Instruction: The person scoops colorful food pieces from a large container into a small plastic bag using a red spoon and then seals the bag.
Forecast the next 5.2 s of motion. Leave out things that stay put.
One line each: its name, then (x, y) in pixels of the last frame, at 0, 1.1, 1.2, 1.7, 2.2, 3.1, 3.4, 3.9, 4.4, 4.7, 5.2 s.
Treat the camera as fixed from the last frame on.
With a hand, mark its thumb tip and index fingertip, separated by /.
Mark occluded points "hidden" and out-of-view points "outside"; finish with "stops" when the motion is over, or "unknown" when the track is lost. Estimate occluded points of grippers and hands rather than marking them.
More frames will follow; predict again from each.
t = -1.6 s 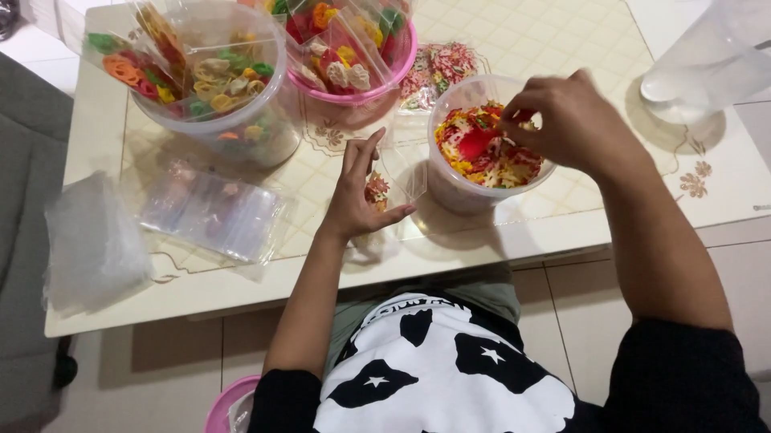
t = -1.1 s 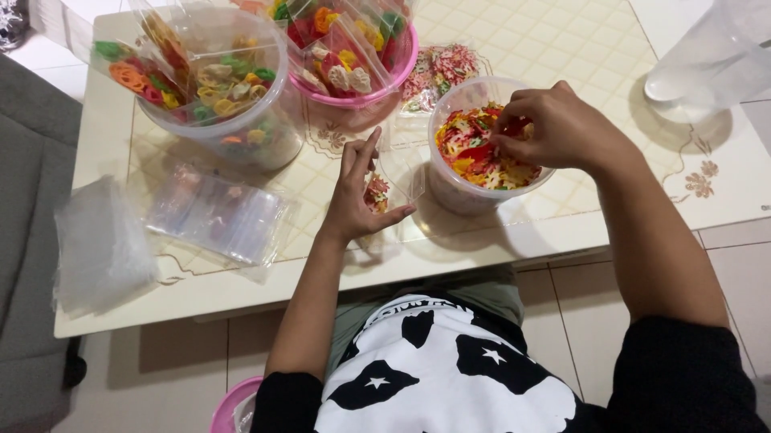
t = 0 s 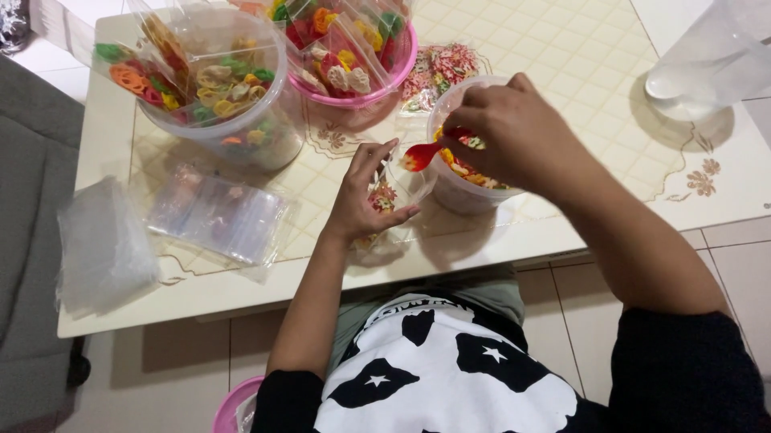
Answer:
red plastic spoon: (435, 148) (498, 138) (498, 137) (504, 125) (433, 154) (494, 138) (486, 137) (489, 127) (453, 132) (491, 145) (484, 145)
left hand: (418, 209)/(400, 142) (411, 206)/(385, 133) stops
right hand: (447, 147)/(446, 136) (510, 133)/(516, 133) (511, 130)/(515, 130) (515, 120)/(522, 118) (451, 146)/(452, 144) (502, 133)/(510, 129) (493, 134)/(500, 128) (504, 125)/(506, 115) (473, 127)/(476, 114) (494, 144)/(500, 137) (495, 138)/(501, 131)

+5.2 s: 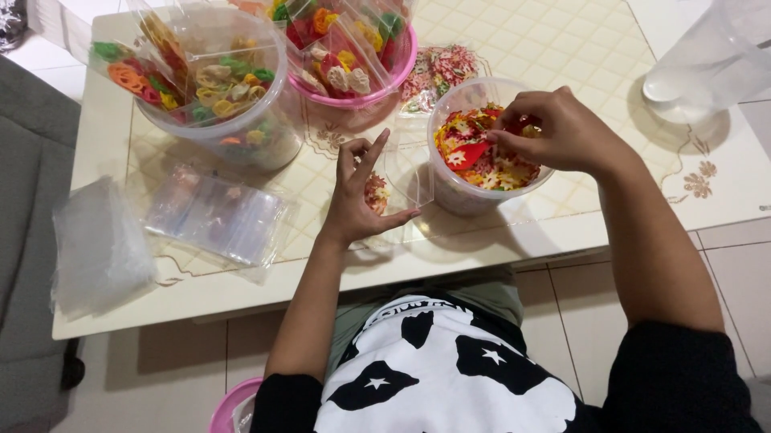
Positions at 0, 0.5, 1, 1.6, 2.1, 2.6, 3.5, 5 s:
red plastic spoon: (482, 148) (484, 127) (491, 117) (488, 152) (491, 140) (485, 144) (456, 140) (490, 134)
right hand: (493, 140)/(500, 134) (496, 121)/(503, 114) (502, 113)/(516, 102) (489, 151)/(497, 144) (508, 129)/(514, 128) (490, 138)/(495, 130) (468, 135)/(478, 128) (505, 124)/(513, 123)

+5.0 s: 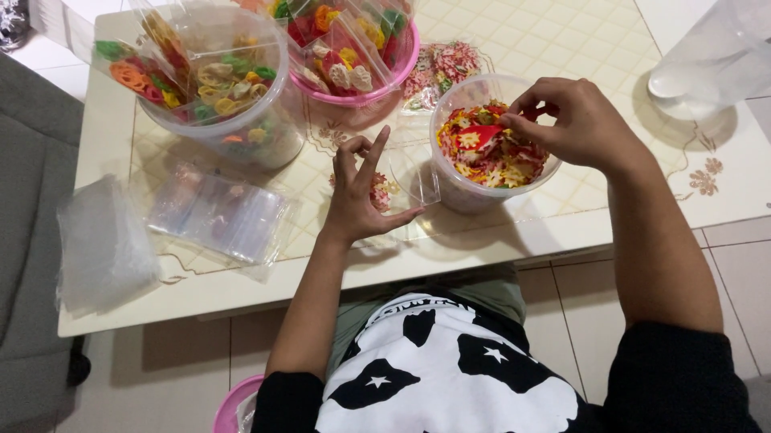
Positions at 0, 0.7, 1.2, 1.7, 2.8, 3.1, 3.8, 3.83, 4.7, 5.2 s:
red plastic spoon: (493, 131) (449, 139) (476, 135) (482, 140) (472, 128) (438, 157) (500, 118) (500, 120) (495, 129) (441, 160)
right hand: (507, 121)/(515, 120) (460, 139)/(475, 127) (479, 132)/(485, 121) (484, 136)/(491, 128) (486, 123)/(496, 112) (451, 150)/(460, 143) (514, 119)/(524, 110) (513, 120)/(523, 111) (511, 122)/(518, 118) (456, 157)/(461, 145)

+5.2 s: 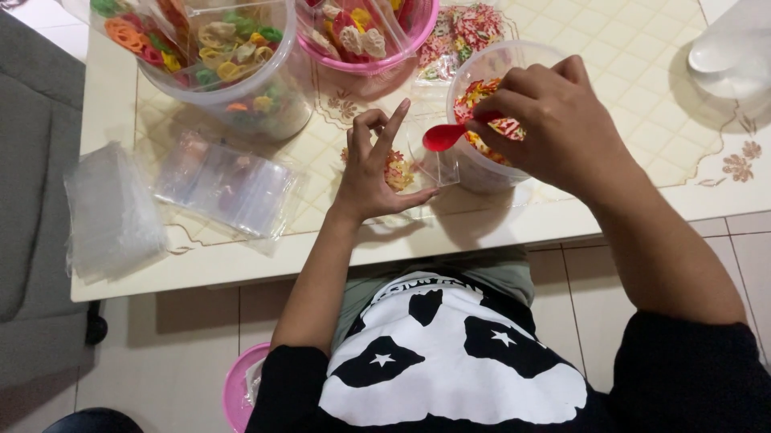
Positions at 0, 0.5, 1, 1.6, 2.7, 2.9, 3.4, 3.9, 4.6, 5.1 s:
red plastic spoon: (458, 131) (503, 91) (499, 113) (520, 98) (524, 80) (525, 86) (500, 116) (498, 110) (510, 98) (477, 95)
small clear plastic bag of colorful food pieces: (404, 166) (405, 167) (405, 166) (404, 166) (380, 180) (376, 186) (381, 191) (382, 187) (382, 196) (379, 202)
left hand: (440, 191)/(404, 106) (443, 191)/(406, 107) (442, 191)/(405, 106) (441, 190)/(404, 106) (354, 148)/(405, 122) (352, 130)/(407, 122) (377, 131)/(416, 130) (393, 138)/(415, 126) (392, 139)/(421, 134) (390, 145)/(433, 152)
right hand: (474, 127)/(481, 114) (509, 84)/(523, 81) (508, 109)/(518, 102) (540, 93)/(549, 88) (539, 76)/(558, 72) (539, 81)/(554, 78) (509, 111)/(519, 101) (508, 105)/(518, 100) (527, 93)/(537, 87) (494, 88)/(507, 80)

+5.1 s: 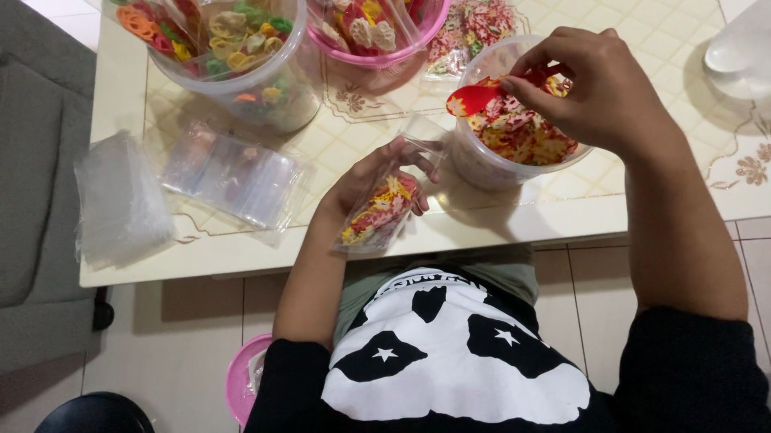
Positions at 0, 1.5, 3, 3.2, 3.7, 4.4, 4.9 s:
red plastic spoon: (490, 93) (509, 114) (487, 80) (525, 99) (514, 111) (512, 79) (468, 98)
small clear plastic bag of colorful food pieces: (388, 198) (377, 186) (386, 196) (384, 193) (385, 182) (397, 159) (400, 158)
left hand: (400, 141)/(443, 149) (364, 122)/(418, 118) (373, 133)/(447, 141) (374, 130)/(440, 136) (371, 135)/(425, 122) (433, 175)/(409, 96) (437, 181)/(413, 95)
right hand: (508, 86)/(521, 77) (518, 106)/(530, 94) (501, 77)/(516, 62) (534, 96)/(549, 81) (524, 104)/(538, 98) (526, 74)/(544, 66) (476, 93)/(490, 84)

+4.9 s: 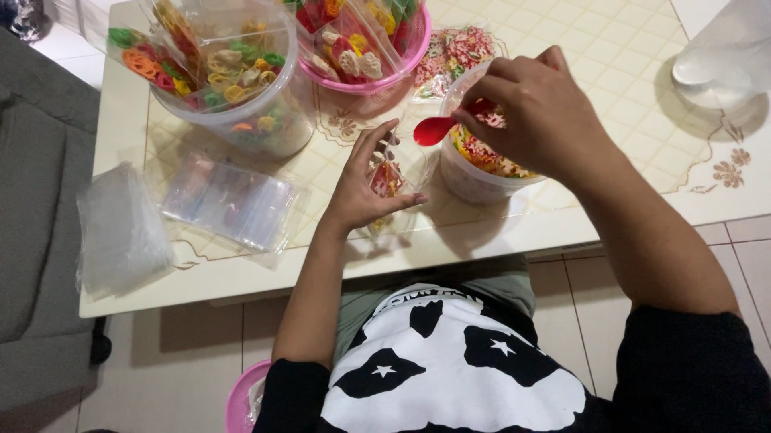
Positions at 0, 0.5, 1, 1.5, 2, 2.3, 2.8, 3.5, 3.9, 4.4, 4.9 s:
red plastic spoon: (448, 124) (492, 114) (489, 128) (502, 104) (454, 127) (509, 113) (500, 138) (497, 142) (551, 121) (546, 161) (538, 110)
right hand: (455, 119)/(468, 110) (496, 109)/(514, 99) (494, 125)/(499, 116) (521, 98)/(530, 95) (472, 125)/(480, 113) (518, 109)/(531, 99) (503, 132)/(519, 127) (504, 137)/(511, 131) (558, 118)/(572, 111) (535, 144)/(557, 153) (545, 104)/(558, 96)

